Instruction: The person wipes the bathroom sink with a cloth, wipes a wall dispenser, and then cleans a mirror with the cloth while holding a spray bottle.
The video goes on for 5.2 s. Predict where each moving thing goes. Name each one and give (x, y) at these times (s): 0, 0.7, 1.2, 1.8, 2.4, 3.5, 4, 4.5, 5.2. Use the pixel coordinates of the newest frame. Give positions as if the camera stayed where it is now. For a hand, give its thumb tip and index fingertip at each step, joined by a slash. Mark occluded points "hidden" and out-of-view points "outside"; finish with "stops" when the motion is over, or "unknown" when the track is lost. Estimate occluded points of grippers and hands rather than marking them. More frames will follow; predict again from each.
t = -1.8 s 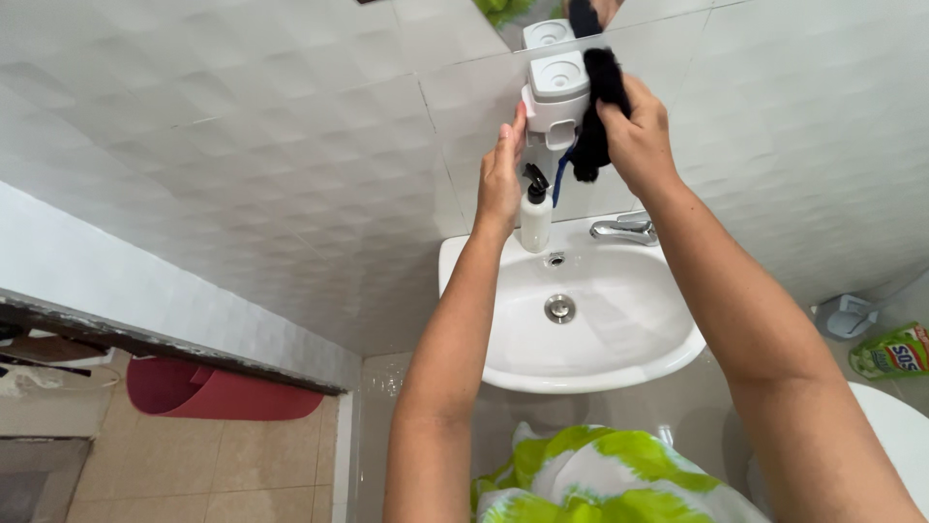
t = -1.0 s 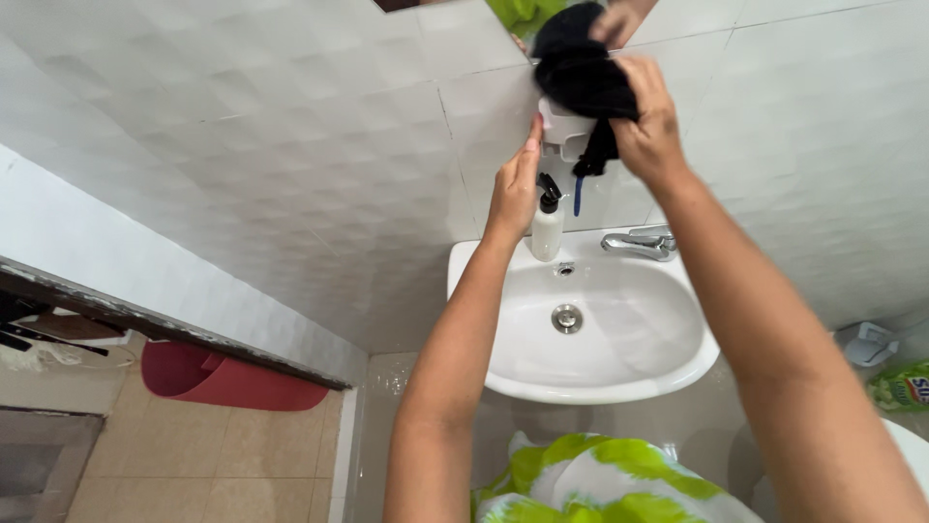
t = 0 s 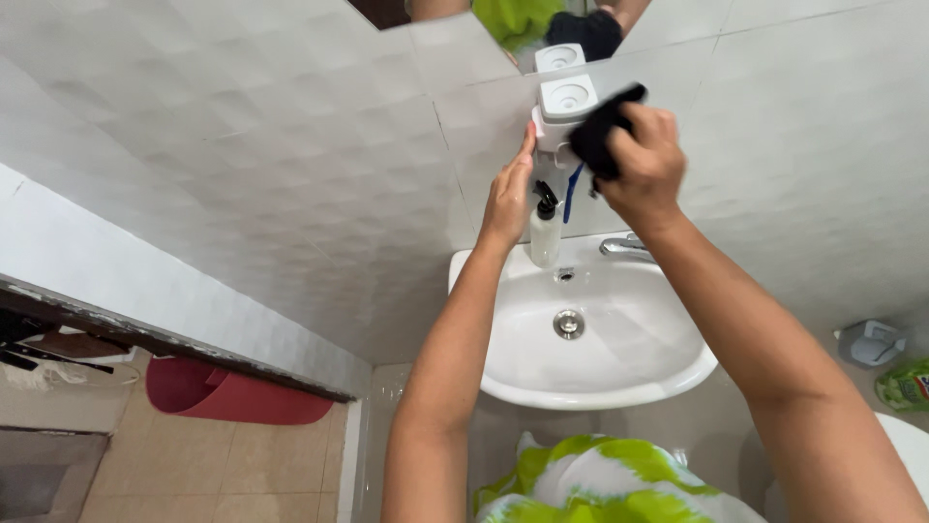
black cloth: (601, 134) (609, 137) (620, 166) (570, 108) (574, 173) (629, 155) (603, 133) (551, 127) (545, 160)
left hand: (523, 153)/(531, 124) (526, 159)/(528, 122) (528, 157)/(536, 123) (533, 155)/(543, 126) (531, 153)/(542, 128) (525, 153)/(537, 137) (609, 173)/(580, 95) (535, 133)/(531, 101) (535, 150)/(531, 142)
right hand: (599, 152)/(612, 141) (601, 125)/(606, 107) (633, 140)/(631, 146) (588, 127)/(573, 98) (587, 177)/(582, 167) (632, 131)/(630, 137) (607, 122)/(596, 98) (596, 117)/(604, 88) (596, 121)/(603, 91)

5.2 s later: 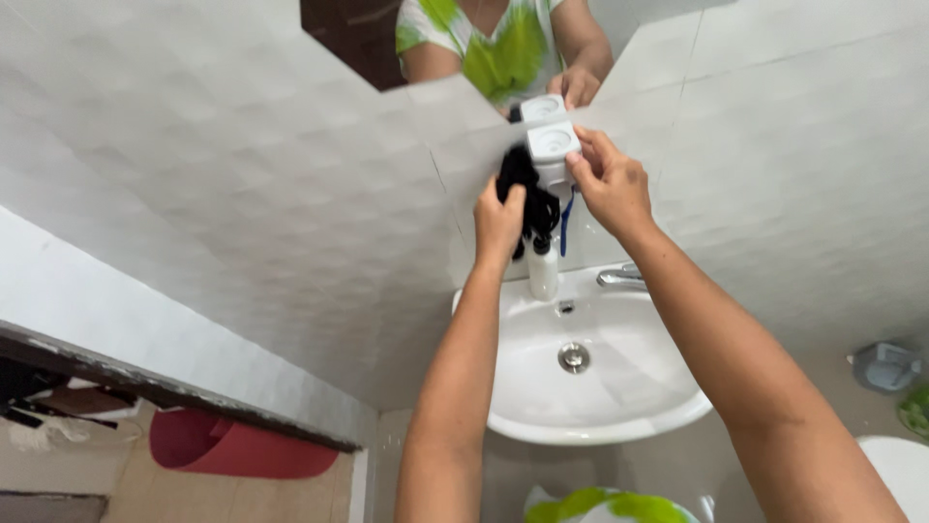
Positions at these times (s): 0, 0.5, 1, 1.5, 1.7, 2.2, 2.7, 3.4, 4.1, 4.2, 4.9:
black cloth: (528, 192) (540, 172) (533, 178) (527, 175) (530, 193) (534, 189) (509, 187) (580, 90) outside (522, 14) outside
left hand: (519, 183)/(515, 176) (532, 172)/(518, 150) (531, 180)/(516, 158) (526, 179)/(512, 150) (529, 194)/(515, 167) (532, 194)/(519, 166) (504, 179)/(483, 153) (506, 120)/(492, 81) (362, 74)/(348, 41) (364, 72)/(353, 41) (353, 74)/(343, 46)
right hand: (570, 154)/(575, 128) (576, 149)/(580, 123) (571, 148)/(576, 120) (565, 151)/(569, 125) (567, 151)/(571, 124) (571, 154)/(576, 127) (600, 139)/(603, 126) (609, 71)/(623, 56) (486, 64)/(482, 16) (504, 92)/(478, 56) (563, 26)/outside

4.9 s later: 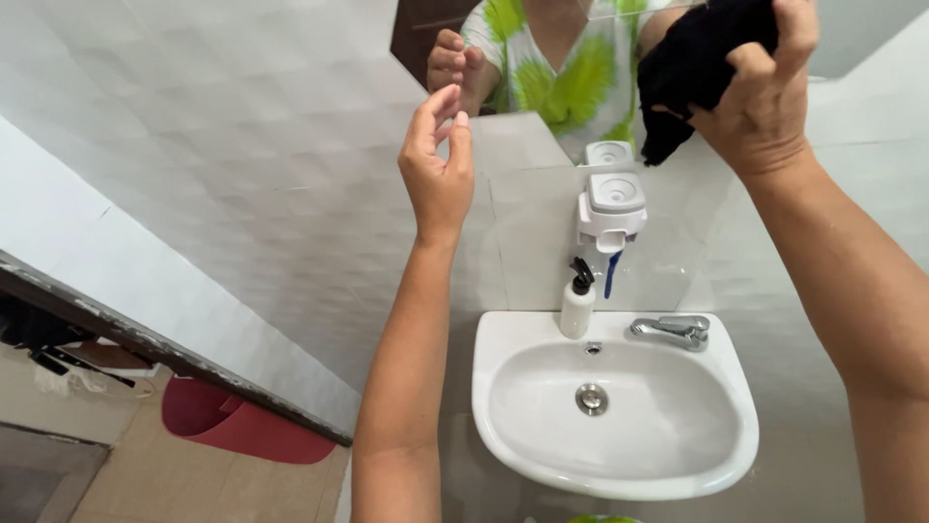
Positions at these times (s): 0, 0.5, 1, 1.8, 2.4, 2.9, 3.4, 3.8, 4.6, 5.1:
black cloth: (700, 65) (607, 123) (539, 93) hidden hidden (610, 54) outside (621, 49) (581, 29) (524, 68)
left hand: (459, 114)/(455, 87) (459, 118)/(454, 88) (446, 126)/(439, 99) (466, 85)/(453, 38) (433, 62)/(418, 8) (427, 67)/(412, 9) (427, 69)/(411, 5) (411, 76)/(397, 16) (407, 83)/(395, 22) (428, 68)/(414, 5)
right hand: (665, 93)/(719, 47) (615, 138)/(580, 118) (561, 94)/(532, 71) unknown

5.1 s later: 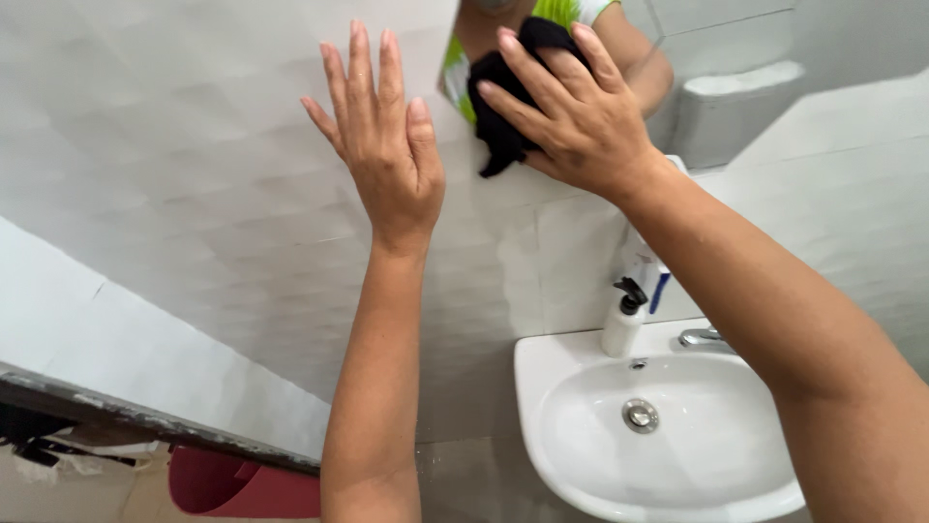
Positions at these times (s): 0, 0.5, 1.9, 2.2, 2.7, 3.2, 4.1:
black cloth: (514, 90) outside (838, 9) outside outside (673, 64) outside
left hand: (413, 102)/(391, 38) (511, 71)/(498, 1) (584, 65)/outside (582, 64)/outside (543, 62)/outside (502, 77)/(485, 15) (475, 76)/(453, 6)
right hand: (519, 135)/(493, 83) outside (776, 57)/outside (713, 45)/outside outside (657, 104)/(655, 50) (690, 21)/outside

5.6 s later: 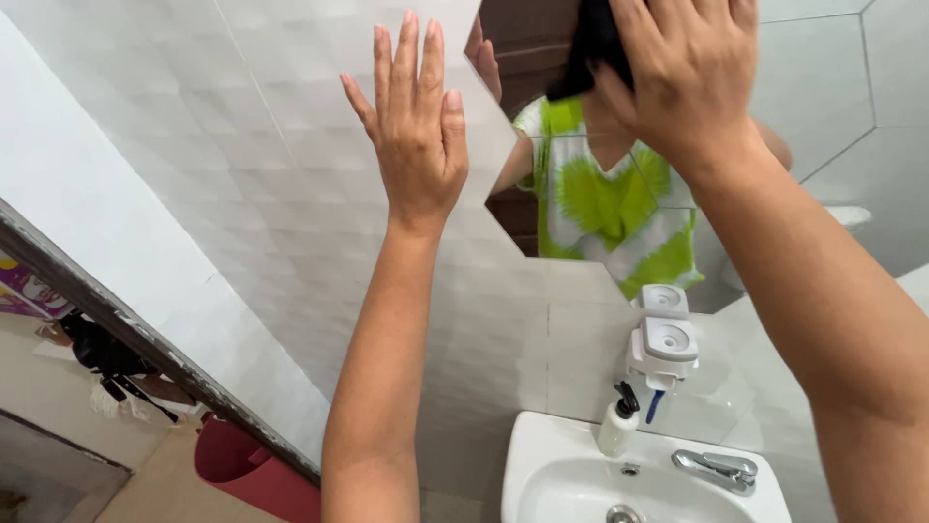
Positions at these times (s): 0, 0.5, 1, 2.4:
black cloth: hidden (560, 109) (494, 45) outside
left hand: (448, 96)/(435, 31) (442, 96)/(428, 34) (431, 96)/(417, 31) (620, 74)/(634, 0)

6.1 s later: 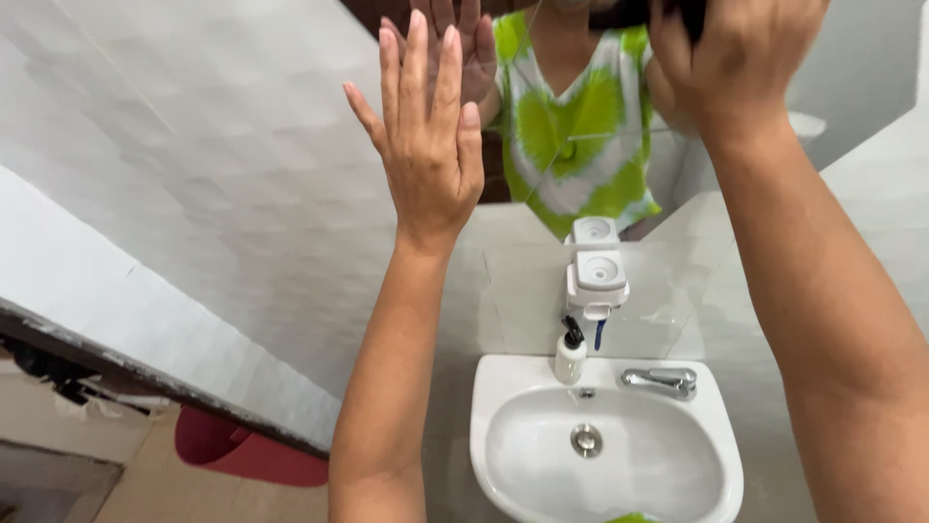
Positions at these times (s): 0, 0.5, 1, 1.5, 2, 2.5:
black cloth: hidden (599, 127) (581, 124) (627, 161) (675, 270) (649, 318)
left hand: (466, 104)/(451, 37) (521, 131)/(511, 74) (528, 172)/(524, 119) (527, 224)/(523, 177) (564, 313)/(561, 278) (578, 336)/(546, 306)

